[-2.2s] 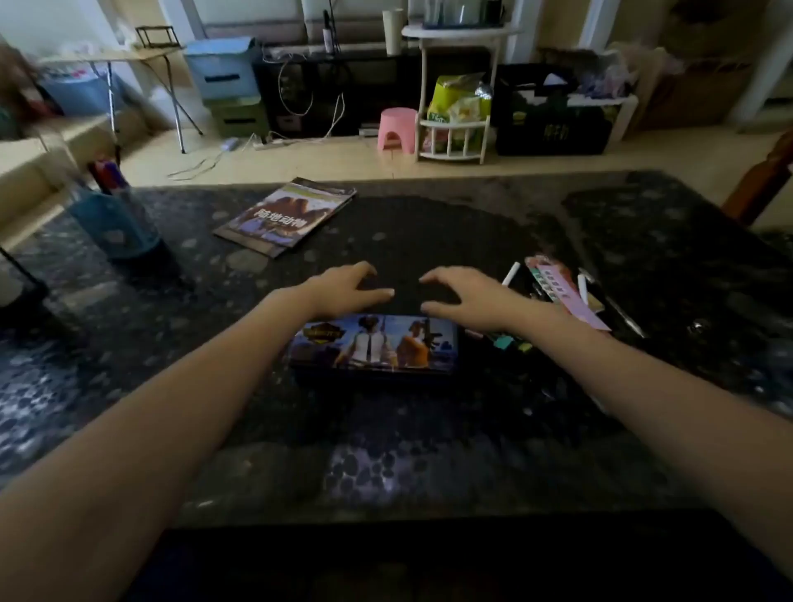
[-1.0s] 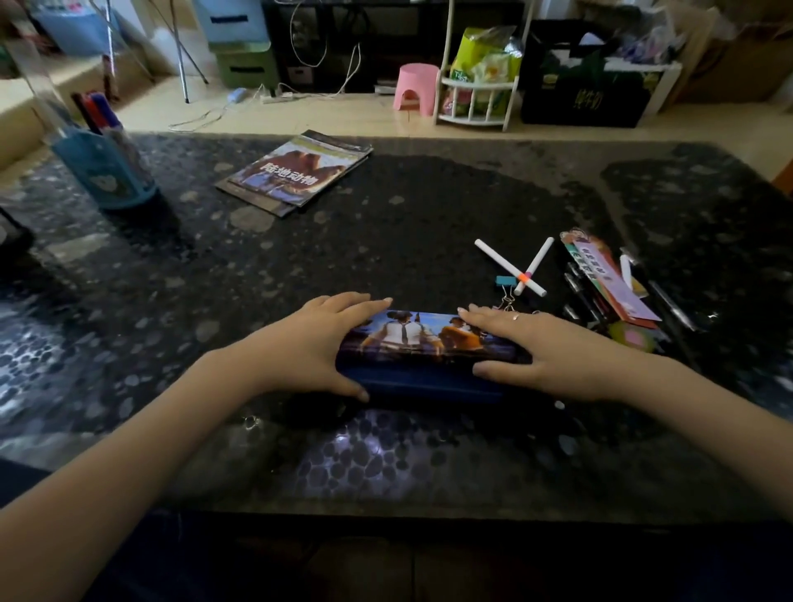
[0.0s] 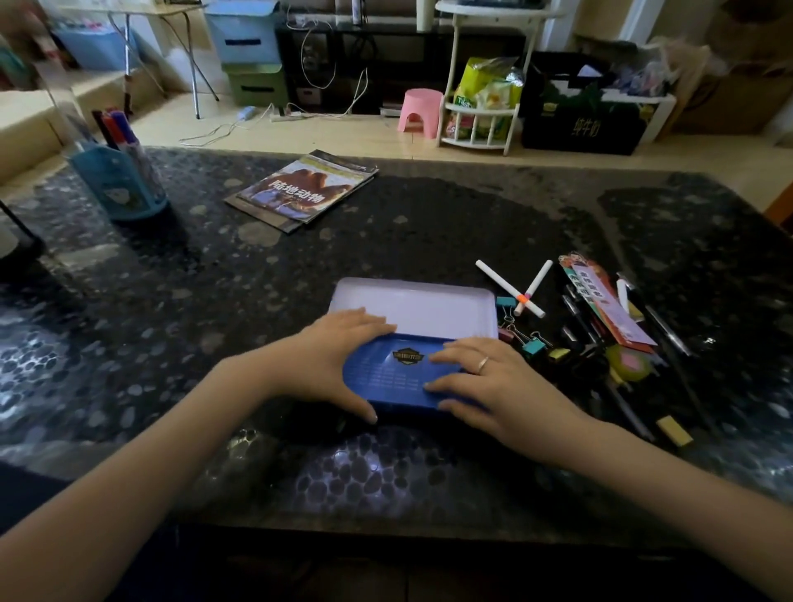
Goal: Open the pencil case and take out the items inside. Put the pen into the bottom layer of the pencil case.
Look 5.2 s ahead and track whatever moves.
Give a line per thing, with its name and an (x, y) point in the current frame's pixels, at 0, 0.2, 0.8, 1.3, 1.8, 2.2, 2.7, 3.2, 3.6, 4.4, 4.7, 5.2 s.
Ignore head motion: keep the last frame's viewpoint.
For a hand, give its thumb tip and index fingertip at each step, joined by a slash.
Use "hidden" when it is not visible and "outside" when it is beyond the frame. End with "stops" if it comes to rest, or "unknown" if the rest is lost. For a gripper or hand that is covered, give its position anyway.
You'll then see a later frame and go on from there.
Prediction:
blue tin pencil case with hinged lid: (413, 338) (404, 333) (396, 311) (368, 286) stops
blue inner tray: (409, 370) (403, 361) (415, 338) (416, 361) (440, 397) (443, 398) (444, 379) (457, 387) (457, 399) (454, 415) (451, 406) (445, 404)
black gel pen: hidden hidden hidden hidden hidden hidden hidden hidden (569, 297) (422, 380) (434, 373) (428, 371)
bunch of colorful cartoon rulers: (607, 302) (607, 302) (607, 302) (607, 302) (607, 302) (607, 302) (600, 289) (596, 289) (605, 299) stops
left hand: (382, 415)/(397, 317) (385, 401)/(392, 311) (393, 382)/(391, 296) (347, 330)/(343, 286) (391, 335)/(387, 316) (407, 407)/(406, 352) (408, 420)/(410, 330) (416, 429)/(424, 337) (412, 432)/(416, 332) (396, 384)/(412, 364) (387, 374)/(404, 358) (382, 370)/(399, 355)
right hand: (443, 400)/(430, 389) (438, 411)/(432, 398) (460, 358)/(454, 358) (468, 410)/(472, 399) (500, 410)/(505, 409) (630, 378)/(623, 355) (603, 330)/(611, 330) (581, 332)/(597, 318) (569, 313)/(581, 310) (438, 381)/(437, 376) (534, 332)/(532, 332) (603, 378)/(581, 343)

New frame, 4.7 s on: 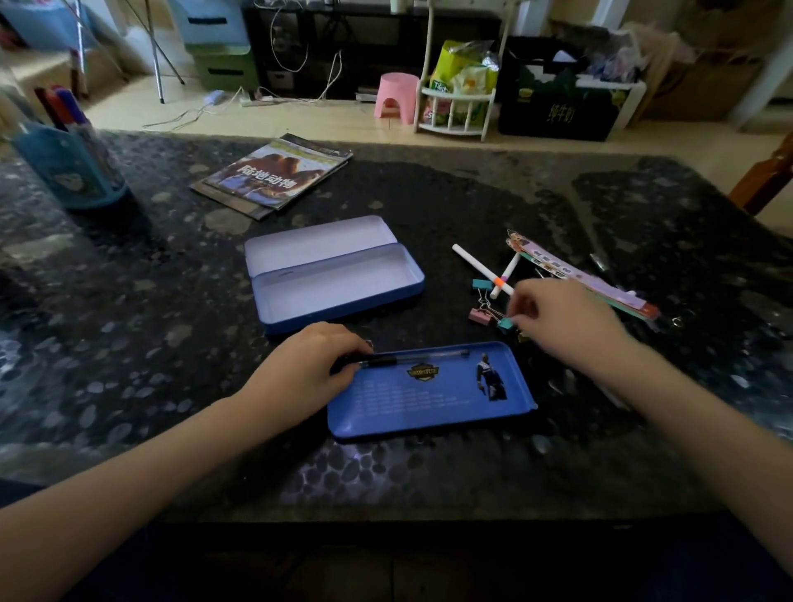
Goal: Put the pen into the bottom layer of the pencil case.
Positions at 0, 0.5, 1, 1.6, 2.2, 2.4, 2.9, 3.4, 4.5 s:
black gel pen: (601, 385) (601, 385) (550, 307) (437, 380) (406, 373) (408, 373) (417, 371) (411, 368) (407, 362)
black gel pen: hidden hidden hidden hidden hidden hidden hidden (556, 293) (463, 311)
white marker with red cap: hidden hidden hidden (611, 318) (611, 318) (611, 318) (577, 308) (586, 325) hidden
left hand: (364, 361)/(381, 344) (359, 356)/(376, 341) (359, 356)/(376, 341) (367, 371)/(386, 353) (402, 453)/(416, 352) (399, 448)/(412, 349) (385, 414)/(413, 354) (366, 362)/(395, 337) (363, 370)/(385, 343)
right hand: (510, 314)/(508, 313) (577, 356)/(556, 323) (540, 303)/(537, 276) (444, 385)/(434, 377) (410, 373)/(408, 370) (415, 363)/(411, 360) (581, 282)/(578, 290) (558, 308)/(566, 297) (474, 319)/(471, 311)

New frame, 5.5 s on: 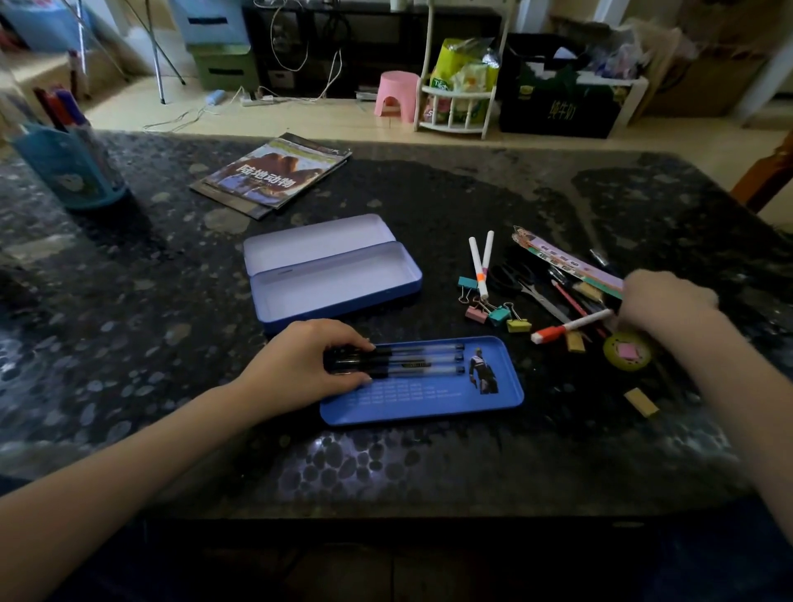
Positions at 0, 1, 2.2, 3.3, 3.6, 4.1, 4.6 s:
black gel pen: hidden (542, 270) (396, 400) (388, 380) (399, 379) stops
black gel pen: hidden hidden (567, 306) (567, 306) (567, 306) (568, 306) (551, 284)
left hand: (371, 381)/(379, 346) (371, 380)/(380, 344) (366, 353)/(380, 337) (371, 372)/(381, 346) (368, 393)/(387, 347) stops
right hand: (614, 322)/(634, 302) (537, 270)/(547, 305) (427, 367)/(415, 368) (404, 387)/(396, 385) (427, 348)/(414, 340) (584, 323)/(592, 320) (567, 309)/(573, 305)

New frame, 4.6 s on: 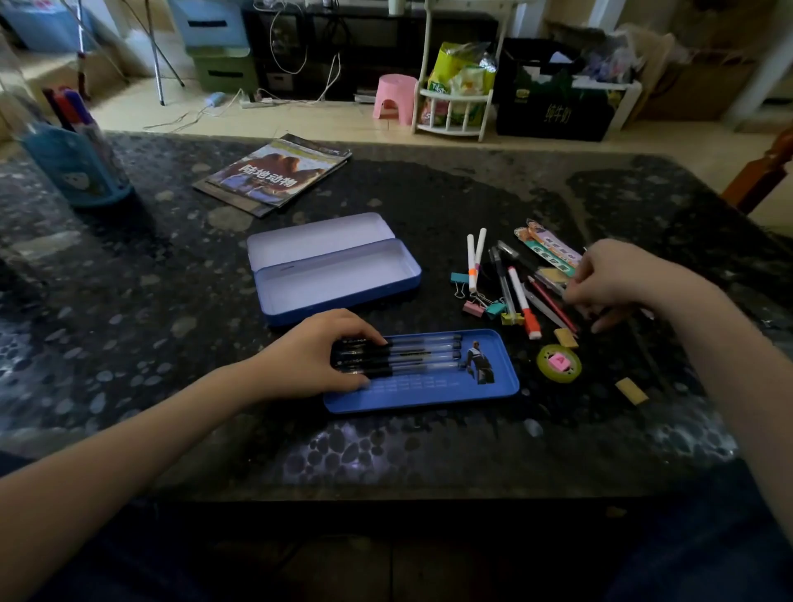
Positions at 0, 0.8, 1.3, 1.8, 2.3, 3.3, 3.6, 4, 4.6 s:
black gel pen: (545, 278) (401, 384) (404, 384) (408, 377) (408, 374) (397, 378) stops
black gel pen: hidden hidden hidden (601, 266) (603, 265) (414, 382) (397, 389) (397, 388) (404, 388)
bunch of colorful cartoon rulers: (558, 251) (558, 251) (558, 251) (579, 258) (566, 255) stops
right hand: (560, 303)/(567, 299) (432, 388)/(426, 376) (547, 283)/(546, 276) (595, 288)/(600, 273) (594, 301)/(614, 271) (439, 376)/(432, 372) (409, 392)/(420, 379) (417, 374)/(414, 361) (511, 292)/(502, 278)

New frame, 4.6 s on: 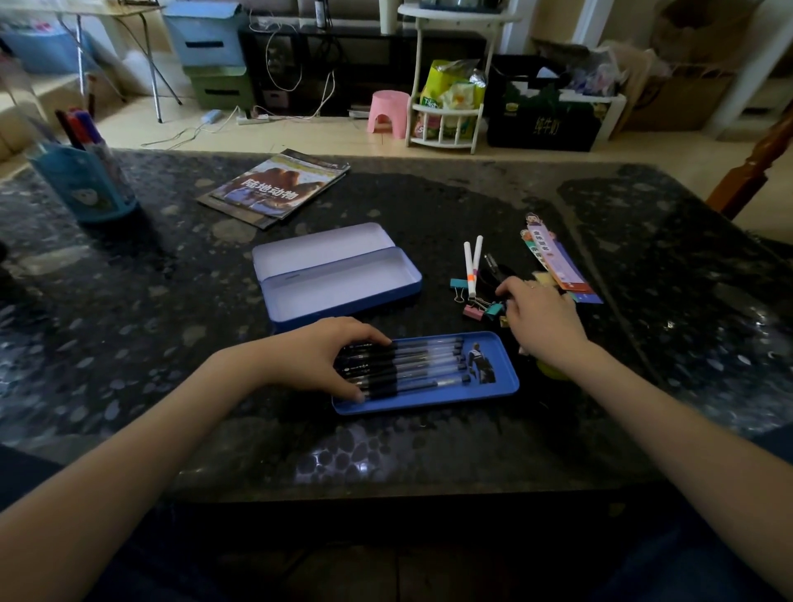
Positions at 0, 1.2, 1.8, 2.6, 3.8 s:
black gel pen: (506, 285) (402, 402) stops
white marker with red cap: (527, 305) (527, 305) (527, 305) (549, 320) (541, 307)
left hand: (369, 392)/(397, 339) (369, 390)/(394, 343) (390, 403)/(412, 330) (380, 408)/(410, 336) (381, 410)/(409, 340)
right hand: (509, 296)/(499, 282) (426, 395)/(431, 388) (438, 354)/(438, 348) (533, 321)/(532, 314) (560, 343)/(566, 326)

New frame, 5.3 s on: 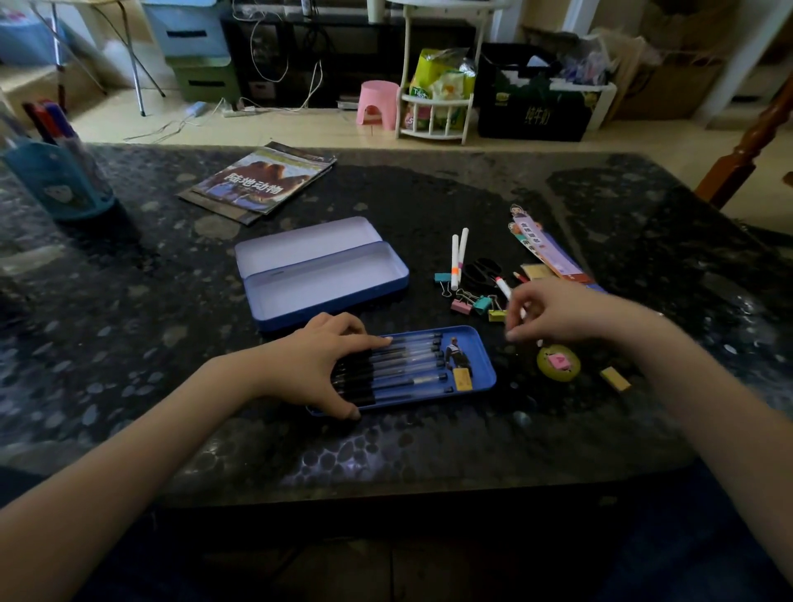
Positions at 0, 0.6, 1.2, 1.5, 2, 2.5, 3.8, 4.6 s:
small yellow eraser: (616, 379) (613, 380) (567, 344) (500, 352) (474, 375) stops
round green kiwi-shaped stationery piece: (559, 362) (559, 362) (559, 362) (559, 362) hidden hidden (547, 363) (461, 347)
right hand: (503, 338)/(505, 328) (599, 371)/(593, 359) (549, 334)/(543, 325) (488, 343)/(479, 335) (470, 368)/(456, 362) (467, 358)/(451, 366) (543, 363)/(538, 346) (455, 341)/(456, 327)

